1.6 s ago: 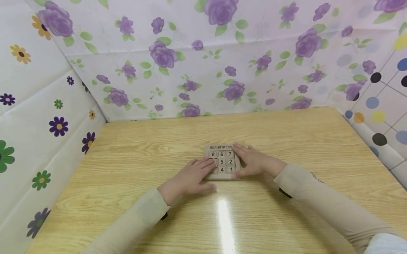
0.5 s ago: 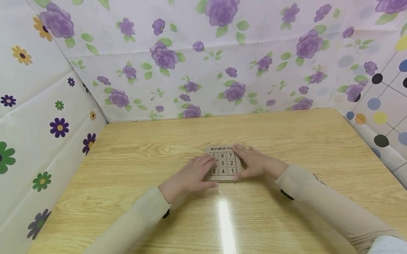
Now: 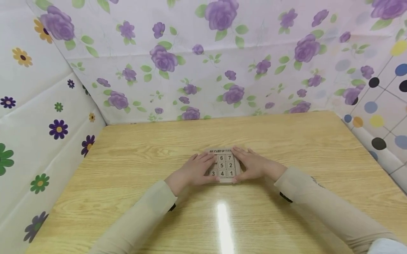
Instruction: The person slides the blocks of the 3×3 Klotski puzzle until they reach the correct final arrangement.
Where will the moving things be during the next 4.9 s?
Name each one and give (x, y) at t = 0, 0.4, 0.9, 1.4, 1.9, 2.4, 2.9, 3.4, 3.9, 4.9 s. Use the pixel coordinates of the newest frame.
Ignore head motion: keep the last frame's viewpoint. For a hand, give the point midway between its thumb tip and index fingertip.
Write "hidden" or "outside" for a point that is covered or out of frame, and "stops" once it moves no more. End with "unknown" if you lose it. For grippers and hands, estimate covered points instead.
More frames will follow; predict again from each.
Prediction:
wooden number 6 tile: (221, 158) (221, 158) (221, 158) (221, 157) (213, 157) hidden hidden hidden hidden (213, 158)
wooden number 7 tile: (230, 158) (230, 158) (230, 158) (230, 158) (230, 158) (230, 158) (230, 157) (223, 158) stops
left hand: (215, 166) (215, 172) (218, 170) (224, 166) (216, 166) (223, 166) (228, 165) (226, 168) (221, 168) (230, 172)

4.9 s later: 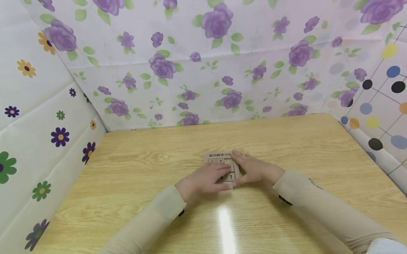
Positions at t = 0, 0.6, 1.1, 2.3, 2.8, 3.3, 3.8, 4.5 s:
wooden number 1 tile: (231, 177) (231, 177) (231, 177) (230, 168) stops
left hand: (229, 175) (228, 170) (228, 170) (226, 174) (224, 180) (220, 185) (218, 185) (214, 186)

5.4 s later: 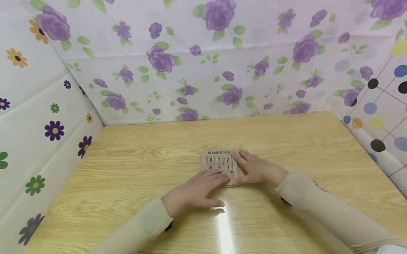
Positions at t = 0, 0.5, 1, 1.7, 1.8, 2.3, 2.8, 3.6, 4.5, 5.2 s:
wooden number 8 tile: (211, 167) (211, 167) (211, 167) (211, 168) (211, 168) (210, 175) stops
wooden number 7 tile: (219, 159) (219, 159) (219, 159) (219, 159) (219, 159) (219, 159) (219, 159) (219, 159) hidden (210, 161)
wooden number 3 tile: (210, 176) (210, 177) (217, 176) stops
left hand: (224, 189) (208, 190) (214, 190) (211, 181) (209, 180) (208, 187) (211, 179) unknown

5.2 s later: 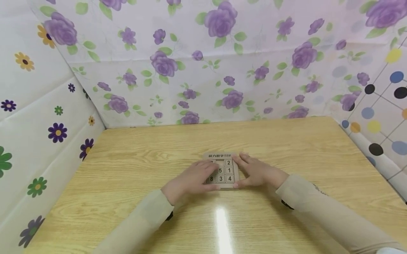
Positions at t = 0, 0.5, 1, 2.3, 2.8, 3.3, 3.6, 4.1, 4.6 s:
wooden number 2 tile: (229, 162) (228, 162) (220, 163) stops
left hand: (218, 174) (227, 174) (219, 174) (228, 175) (228, 188) (226, 185) (226, 182) (218, 187) (222, 189)

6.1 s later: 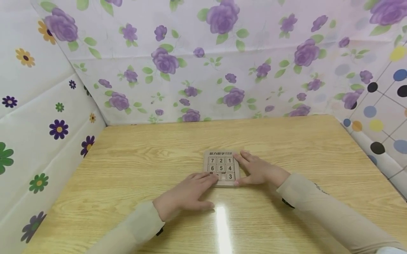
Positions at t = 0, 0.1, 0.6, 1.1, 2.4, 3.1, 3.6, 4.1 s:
wooden number 6 tile: (212, 168) (212, 168) (212, 169) (212, 174) stops
wooden number 7 tile: (212, 160) (212, 160) (212, 160) (212, 160) (212, 163) (212, 169) stops
left hand: (214, 188) (216, 189) (213, 180) (211, 184) (215, 173) (214, 180) unknown

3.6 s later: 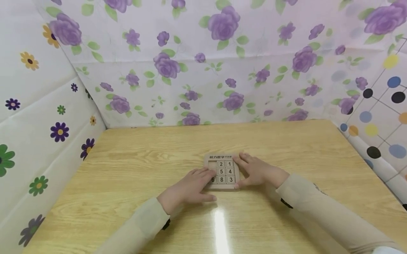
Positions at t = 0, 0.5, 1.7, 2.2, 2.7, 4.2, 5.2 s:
wooden number 2 tile: (221, 164) (221, 164) hidden (213, 164) hidden (213, 164) hidden

